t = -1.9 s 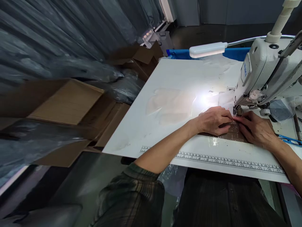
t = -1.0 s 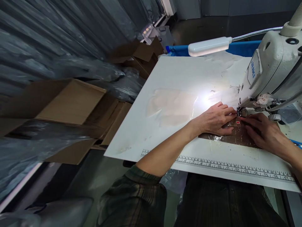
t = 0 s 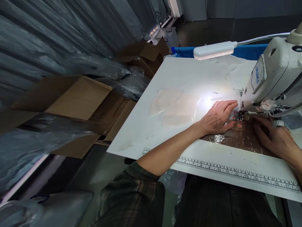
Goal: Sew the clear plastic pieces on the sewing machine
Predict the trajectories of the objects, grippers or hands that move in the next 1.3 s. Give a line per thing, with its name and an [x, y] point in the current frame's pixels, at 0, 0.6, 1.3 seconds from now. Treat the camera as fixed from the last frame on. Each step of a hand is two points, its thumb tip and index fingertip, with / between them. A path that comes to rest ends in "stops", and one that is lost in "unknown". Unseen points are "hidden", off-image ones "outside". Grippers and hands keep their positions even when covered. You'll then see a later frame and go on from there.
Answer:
left hand: [233, 120]/[239, 106] [235, 72]/[228, 83] [228, 92]/[229, 84]

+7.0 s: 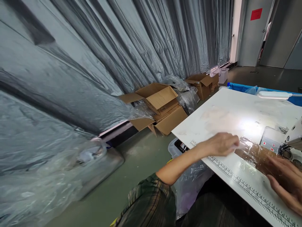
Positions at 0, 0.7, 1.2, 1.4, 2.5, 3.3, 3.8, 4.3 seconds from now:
clear plastic piece: [252, 152] [273, 164] [274, 162] [275, 165] [273, 163] [260, 155] stops
left hand: [235, 147]/[238, 146] [273, 148]/[267, 146] [266, 139]/[260, 140] [268, 139]/[262, 141] [270, 174]/[273, 166] [259, 145]/[256, 133] [258, 145]/[256, 136] [257, 146]/[255, 136]

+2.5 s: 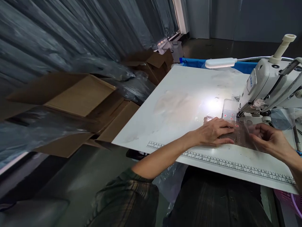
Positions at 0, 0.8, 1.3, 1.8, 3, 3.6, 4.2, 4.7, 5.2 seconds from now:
clear plastic piece: [233, 132] [224, 129] stops
left hand: [233, 142]/[234, 134] [221, 120]/[217, 109] [220, 120]/[218, 112] [220, 121]/[217, 112] [232, 124]/[234, 121] [232, 125]/[236, 118] [232, 126]/[236, 118] stops
right hand: [245, 134]/[247, 132] [238, 129]/[232, 123] [242, 130]/[233, 125] [241, 131]/[232, 126] [242, 134]/[233, 132] [241, 132]/[233, 129] stops

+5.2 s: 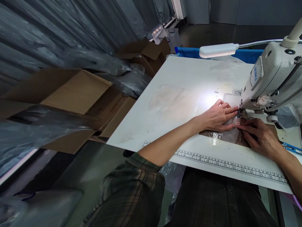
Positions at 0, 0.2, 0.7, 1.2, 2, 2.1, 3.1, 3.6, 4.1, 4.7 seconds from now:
clear plastic piece: [225, 127] [225, 128] [225, 127] [225, 126] [224, 118] [224, 116] stops
left hand: [235, 125]/[238, 114] [235, 125]/[237, 114] [235, 128]/[233, 126] [234, 130]/[235, 123] [236, 118]/[234, 113] [234, 120]/[232, 120] [234, 125]/[232, 125] [235, 128]/[235, 125] [236, 125]/[233, 127] [235, 125]/[232, 128]
right hand: [243, 131]/[235, 128] [243, 130]/[235, 128] [244, 131]/[236, 127] [243, 131]/[235, 124] [242, 129]/[235, 121] [247, 126]/[239, 120] [240, 128]/[236, 127] [240, 125]/[238, 127] [251, 122]/[246, 120] [248, 124]/[243, 121]

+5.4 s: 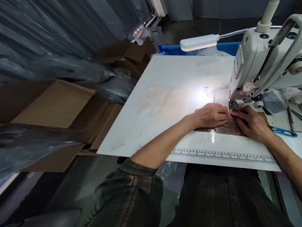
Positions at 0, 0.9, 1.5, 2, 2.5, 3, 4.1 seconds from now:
clear plastic piece: [216, 109] [215, 107] [214, 104] [214, 102] [213, 100] stops
left hand: [227, 119]/[225, 122] [225, 121]/[223, 122] [224, 121]/[224, 118] [224, 120]/[225, 113] [226, 120]/[225, 110] [226, 116]/[229, 100] [206, 78]/[211, 78]
right hand: [236, 118]/[229, 113] [235, 119]/[228, 115] [234, 119]/[229, 113] [233, 118]/[229, 111] [243, 104]/[244, 113] [242, 112]/[241, 111] [241, 114]/[237, 109]

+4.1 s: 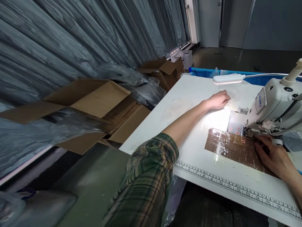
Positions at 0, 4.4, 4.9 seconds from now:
clear plastic piece: [226, 119] [229, 124] [229, 128]
left hand: [225, 100]/[229, 101] [234, 121]/[234, 114] [229, 125]/[233, 122]

